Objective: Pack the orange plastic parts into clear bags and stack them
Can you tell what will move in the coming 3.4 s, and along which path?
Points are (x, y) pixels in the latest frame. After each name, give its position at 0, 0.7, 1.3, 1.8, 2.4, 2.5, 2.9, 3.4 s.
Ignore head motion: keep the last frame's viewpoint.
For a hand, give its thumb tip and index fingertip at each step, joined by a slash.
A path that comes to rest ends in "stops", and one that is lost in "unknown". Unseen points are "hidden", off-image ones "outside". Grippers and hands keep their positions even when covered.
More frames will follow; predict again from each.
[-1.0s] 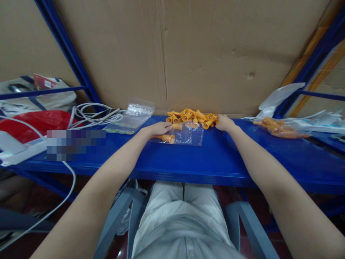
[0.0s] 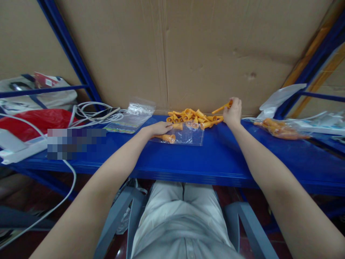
orange plastic part: (210, 124) (210, 124) (210, 124) (210, 124) (210, 124) (210, 124) (220, 126) (212, 123)
orange plastic part: hidden hidden (221, 119) (223, 120) (218, 109) (215, 118) stops
right hand: (226, 108)/(227, 99) (213, 114)/(215, 106) (211, 127)/(210, 125) (210, 126)/(209, 127) (220, 116)/(219, 118) (217, 125)/(220, 129) (214, 126)/(215, 128) (215, 122)/(210, 121)

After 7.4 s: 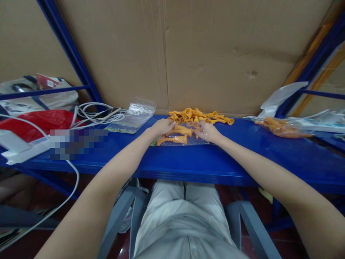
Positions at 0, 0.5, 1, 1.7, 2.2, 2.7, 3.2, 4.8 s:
left hand: (175, 122)/(172, 125) (172, 122)/(171, 124) (171, 120)/(171, 123) (179, 127)/(177, 130) (180, 128)/(177, 132) (180, 127)/(177, 132) (181, 129)/(178, 133) (182, 129)/(178, 134)
right hand: (193, 130)/(195, 126) (189, 137)/(189, 128) (188, 136)/(193, 136) (186, 136)/(184, 136) (186, 139)/(180, 137) (185, 143)/(180, 142) (194, 133)/(196, 136) (184, 142)/(180, 140)

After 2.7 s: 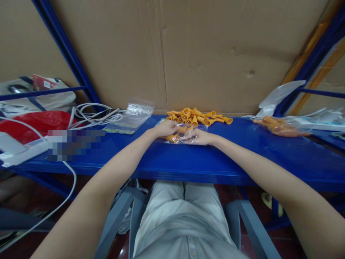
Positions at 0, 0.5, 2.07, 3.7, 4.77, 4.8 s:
orange plastic part: hidden hidden hidden (210, 121) (208, 130) (207, 131)
right hand: (183, 143)/(178, 142) (192, 132)/(194, 136) (182, 142)/(178, 140) (213, 125)/(208, 119) (205, 135)/(202, 130) (204, 137)/(202, 132)

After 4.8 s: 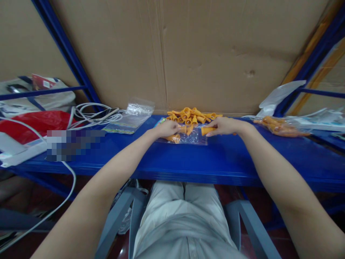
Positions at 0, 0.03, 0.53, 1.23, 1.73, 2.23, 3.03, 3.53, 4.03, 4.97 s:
clear plastic bag with colorful header: (182, 136) (182, 136) (178, 133) (177, 134) (177, 134) (179, 135) (178, 133) stops
orange plastic part: (209, 130) (207, 131) (193, 133) (187, 132) (188, 134) (190, 136) (187, 134) (185, 132) hidden hidden
left hand: (179, 128)/(175, 133) (179, 127)/(174, 132) (160, 124)/(154, 123) (172, 125)/(165, 131) (169, 136)/(166, 133) (170, 136)/(167, 132) (166, 133)/(163, 133) (166, 132)/(161, 132) (166, 133)/(163, 131) (166, 123)/(162, 126)
right hand: (205, 135)/(203, 130) (204, 137)/(202, 132) (195, 139)/(197, 139) (188, 137)/(187, 133) (188, 131)/(185, 127) (192, 133)/(189, 129) (188, 131)/(190, 130) (189, 136)/(193, 136) (187, 134)/(191, 134) (189, 137)/(187, 132)

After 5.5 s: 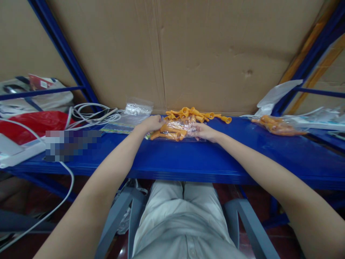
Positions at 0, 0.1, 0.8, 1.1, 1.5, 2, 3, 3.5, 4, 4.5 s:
clear plastic bag with colorful header: (175, 130) (174, 131) (179, 130) (179, 131) (179, 130) (182, 130) (177, 130) (179, 132) stops
orange plastic part: (224, 119) (224, 119) (224, 119) (223, 119) (220, 125) (217, 124) (191, 127) hidden hidden hidden
left hand: (166, 122)/(161, 124) (167, 120)/(162, 121) (174, 126)/(166, 131) (174, 126)/(167, 131) (174, 126)/(167, 131) (176, 125)/(170, 130) (165, 118)/(160, 123) (171, 119)/(169, 127) (176, 124)/(169, 130) (176, 126)/(167, 132)
right hand: (186, 135)/(186, 130) (186, 134)/(187, 129) (204, 116)/(204, 119) (222, 122)/(221, 118) (221, 121)/(219, 125) (222, 126)/(218, 125) (192, 131)/(191, 132) (189, 133)/(186, 131) (186, 132)/(182, 130) (194, 129)/(201, 133)

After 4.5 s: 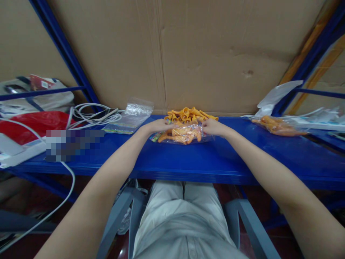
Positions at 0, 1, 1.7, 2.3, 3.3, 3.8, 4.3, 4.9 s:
clear plastic bag with colorful header: (181, 134) (181, 135) (179, 136) (180, 134) (203, 136) (212, 138) (217, 136) (196, 134)
left hand: (177, 127)/(168, 132) (180, 126)/(180, 126) (180, 129)/(179, 128) (181, 126)/(180, 127) (192, 123)/(188, 130) (202, 119)/(199, 122) (202, 117)/(201, 117) (181, 116)/(183, 114)
right hand: (195, 129)/(201, 133) (191, 126)/(197, 131) (187, 131)/(193, 136) (194, 128)/(195, 132) (220, 116)/(219, 118) (218, 124)/(220, 124) unknown

